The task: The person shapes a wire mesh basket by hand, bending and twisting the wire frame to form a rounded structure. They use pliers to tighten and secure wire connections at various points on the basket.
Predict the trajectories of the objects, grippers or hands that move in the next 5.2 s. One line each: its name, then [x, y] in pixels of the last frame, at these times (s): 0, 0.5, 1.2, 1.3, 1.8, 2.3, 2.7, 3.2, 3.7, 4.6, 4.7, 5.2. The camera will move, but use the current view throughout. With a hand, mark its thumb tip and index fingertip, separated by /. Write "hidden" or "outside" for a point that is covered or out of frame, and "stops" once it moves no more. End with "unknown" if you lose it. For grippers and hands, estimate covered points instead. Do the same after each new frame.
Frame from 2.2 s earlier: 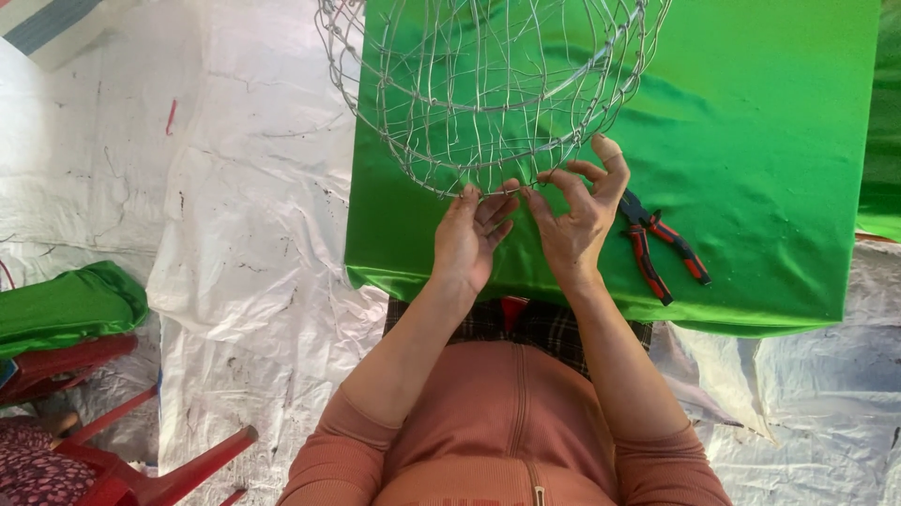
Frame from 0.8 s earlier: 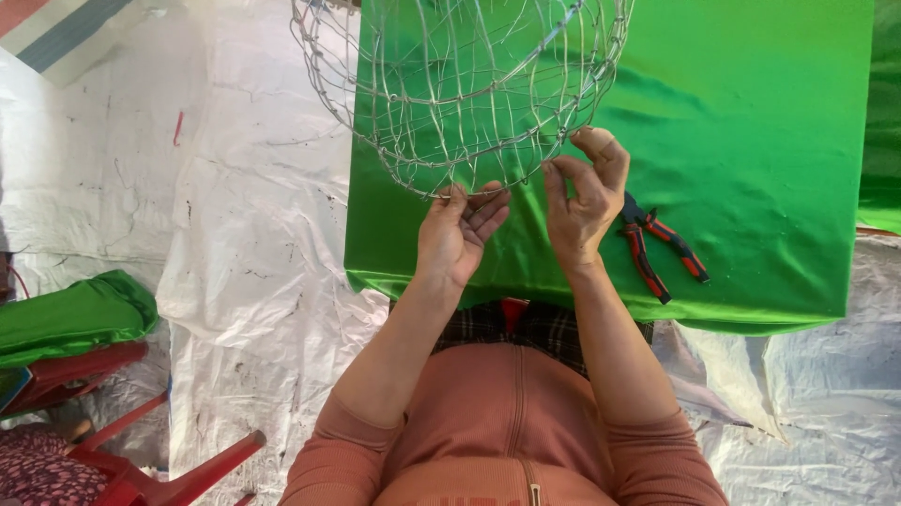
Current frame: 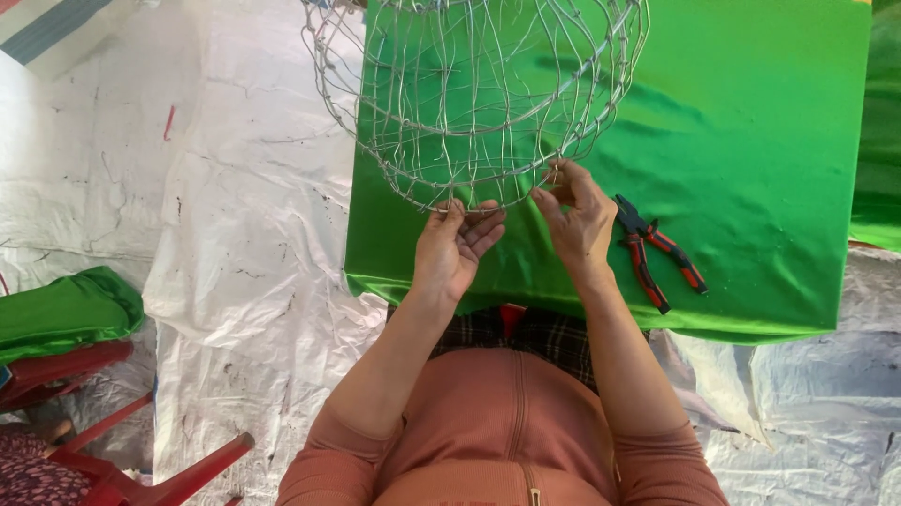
wire mesh basket: [476, 70] [468, 86] [479, 124] [475, 129] [483, 130] [489, 123] [545, 99] [548, 115] [557, 117] [548, 104] stops
left hand: [452, 203]/[457, 208] [448, 226]/[451, 228] [455, 280]/[454, 261] [440, 299]/[442, 283] [300, 111]/[295, 80] [325, 66]/[354, 41] [353, 99]/[346, 54] [371, 122]/[346, 72] [425, 118]/[402, 62] [561, 144]/[549, 89] [566, 144]/[564, 118] [556, 151]/[573, 145]
right hand: [535, 189]/[558, 160] [541, 227]/[568, 204] [593, 253]/[607, 235] [596, 252]/[607, 231] [674, 159]/[683, 138] [654, 137]/[644, 105] [744, 49]/[670, 33] [763, 94]/[745, 48] [730, 98]/[707, 51] [567, 197]/[601, 178] [553, 188]/[600, 159] [571, 183]/[581, 154]

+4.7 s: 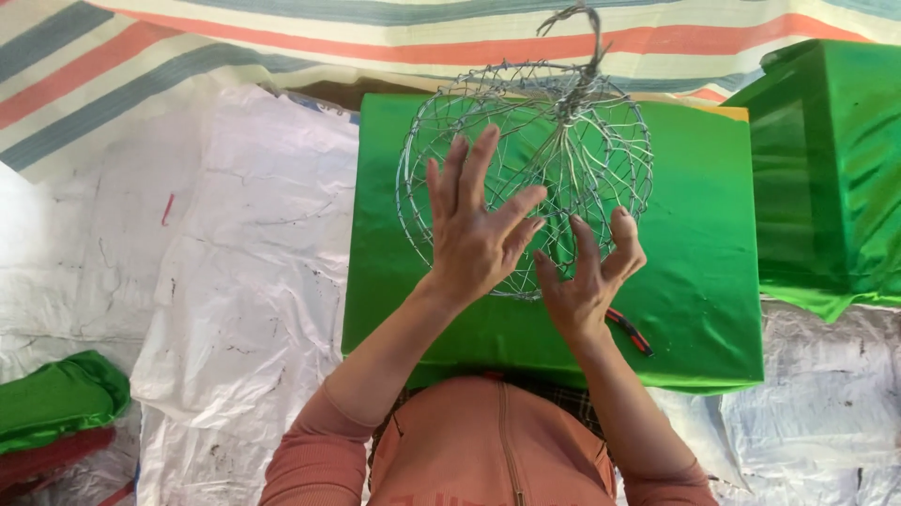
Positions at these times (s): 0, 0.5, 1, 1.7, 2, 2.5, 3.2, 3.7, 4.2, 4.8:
left hand: [545, 211]/[542, 190] [537, 215]/[550, 209] [562, 216]/[551, 202] [556, 226]/[550, 202] [569, 230]/[555, 197] [578, 221]/[551, 193] [580, 221]/[555, 187] [566, 232]/[559, 185] [513, 335]/[515, 311] [520, 332]/[518, 290]
right hand: [536, 245]/[574, 220] [551, 240]/[558, 217] [559, 267]/[581, 239] [540, 275]/[573, 259] [550, 266]/[579, 247] [560, 251]/[571, 234] [584, 278]/[605, 262] [541, 286]/[561, 277] [551, 304]/[574, 293] [533, 308]/[543, 295]

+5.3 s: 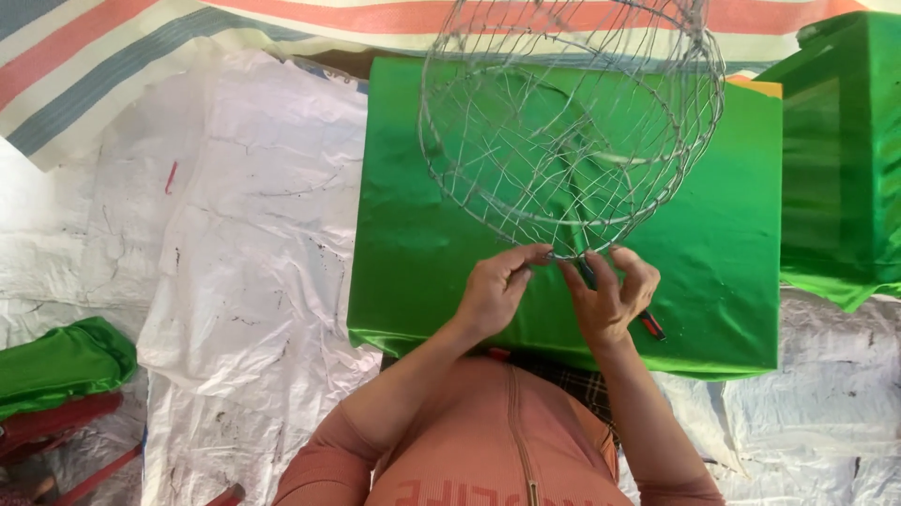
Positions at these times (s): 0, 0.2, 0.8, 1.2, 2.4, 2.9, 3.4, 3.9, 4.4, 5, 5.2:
wire mesh basket: [572, 112] [582, 109] [565, 109] [569, 110] [562, 105] [560, 128] [560, 132] [561, 131] [554, 132] stops
left hand: [529, 273]/[551, 248] [533, 267]/[564, 248] [566, 251]/[565, 244] [569, 242]/[565, 241] [575, 249]/[573, 246] [552, 272]/[564, 257] [540, 286]/[557, 268] [563, 288]/[575, 246] [594, 259]/[594, 232] [591, 230]/[607, 244] [586, 228]/[601, 238]
right hand: [561, 261]/[585, 256] [570, 253]/[577, 253] [565, 249]/[566, 260] [561, 256]/[570, 258] [568, 246]/[574, 263] [561, 261]/[573, 263] [609, 291]/[622, 288] [592, 295]/[608, 283] [591, 258]/[603, 249] [584, 245]/[586, 249] [583, 237]/[584, 242]

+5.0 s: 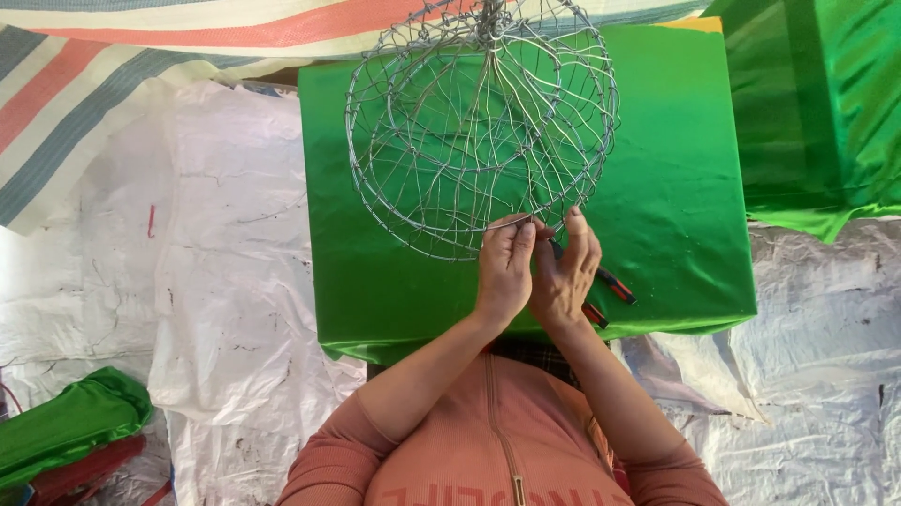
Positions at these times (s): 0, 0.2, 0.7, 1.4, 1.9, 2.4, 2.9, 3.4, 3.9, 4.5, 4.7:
wire mesh basket: [481, 126] [480, 125] [482, 125] [491, 129] [482, 88] [482, 108] [482, 110] [482, 110] [465, 100] [454, 100] [455, 98]
red and black pliers: [598, 284] [598, 284] [598, 284] [598, 284] [598, 284] [574, 270] [618, 303] [547, 314] [490, 304] [480, 280] [482, 278]
left hand: [533, 222]/[553, 233] [528, 221]/[546, 228] [528, 228]/[540, 216] [508, 273]/[531, 212] [512, 214]/[522, 154] [509, 249]/[520, 200] [462, 287]/[470, 261] [470, 282]/[481, 265] [460, 259]/[483, 209] [461, 245]/[484, 213] [457, 247]/[482, 209]
right hand: [537, 235]/[539, 239] [530, 229]/[534, 233] [524, 240]/[525, 231] [558, 278]/[564, 265] [515, 250]/[532, 233] [568, 294]/[587, 278] [606, 335]/[605, 310] [554, 368]/[557, 341] [510, 352]/[502, 324] [493, 326]/[479, 299] [488, 318]/[480, 297]

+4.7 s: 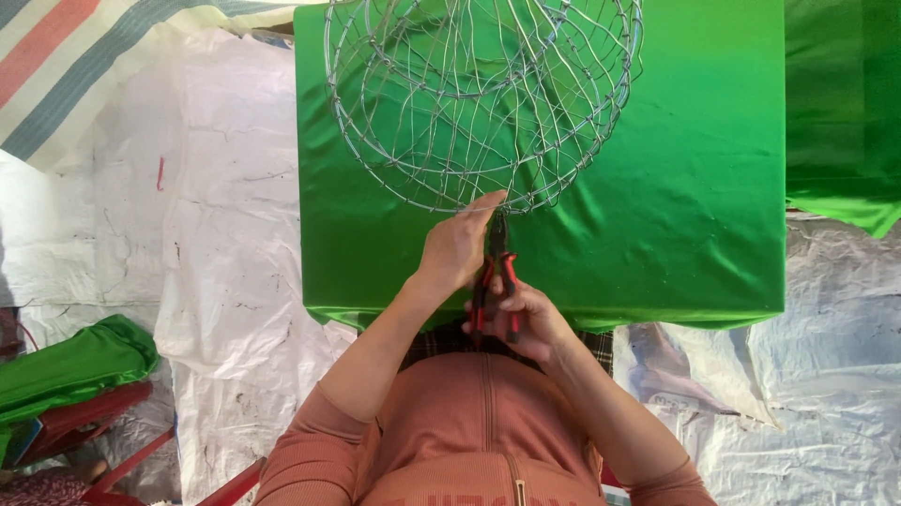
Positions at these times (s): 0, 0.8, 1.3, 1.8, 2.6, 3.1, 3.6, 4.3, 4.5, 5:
wire mesh basket: [484, 73] [486, 67] [488, 62] [495, 71] [516, 63] [522, 64] [524, 61] [522, 71] [519, 80] [518, 90]
red and black pliers: [497, 275] [491, 276] [498, 270] [499, 277] [534, 274] [594, 278] [614, 237] [555, 266] stops
left hand: [474, 233]/[503, 195] [468, 227]/[488, 192] [481, 223]/[498, 189] [472, 212]/[490, 199] [484, 213]/[496, 191] [505, 220]/[506, 199] [508, 219]/[509, 201] [520, 243]/[513, 202] [539, 234]/[519, 171] [534, 190]/[553, 185]
right hand: [501, 311]/[494, 288] [500, 320]/[488, 280] [499, 304]/[500, 278] [507, 309]/[508, 288] [541, 312]/[529, 286] [593, 325]/[586, 300] [613, 264]/[640, 250] [568, 201]/[580, 184] [555, 200]/[566, 174] [547, 222]/[556, 182]

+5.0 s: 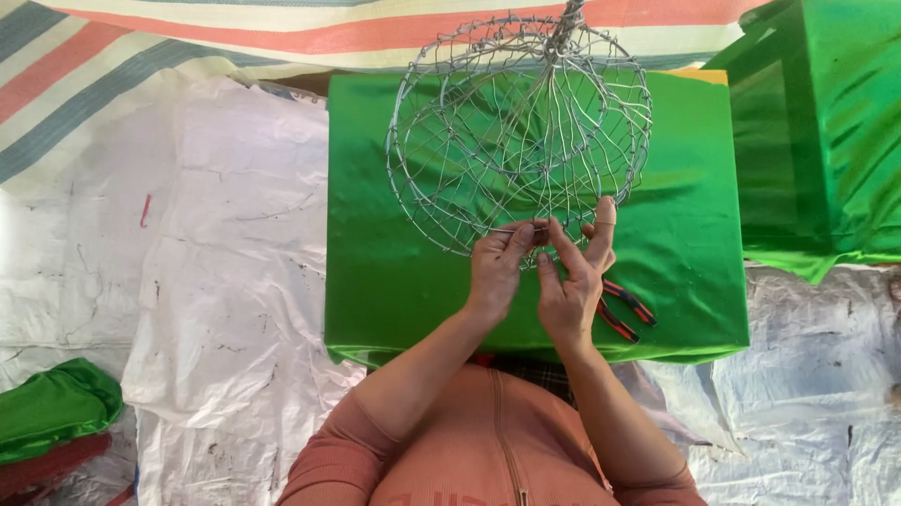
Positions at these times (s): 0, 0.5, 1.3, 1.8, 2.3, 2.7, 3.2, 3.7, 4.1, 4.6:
wire mesh basket: [520, 141] [526, 139] [529, 135] [522, 132] [508, 130] [521, 137] [500, 135] [505, 133] stops
left hand: [531, 225]/[547, 221] [531, 224]/[545, 218] [428, 254]/[434, 236] [487, 157]/[478, 126] [491, 156]/[494, 135] [409, 234]/[406, 213] [463, 204]/[432, 155] [454, 190]/[423, 162] [458, 174]/[429, 129] [498, 142]/[483, 104]
right hand: [542, 254]/[550, 219] [561, 180]/[567, 167] [584, 189]/[586, 180] [546, 180]/[547, 177] [540, 168]/[541, 170] [534, 275]/[527, 272] [458, 224]/[462, 223] [453, 197]/[464, 222] [452, 210]/[460, 220] [453, 209]/[460, 216]

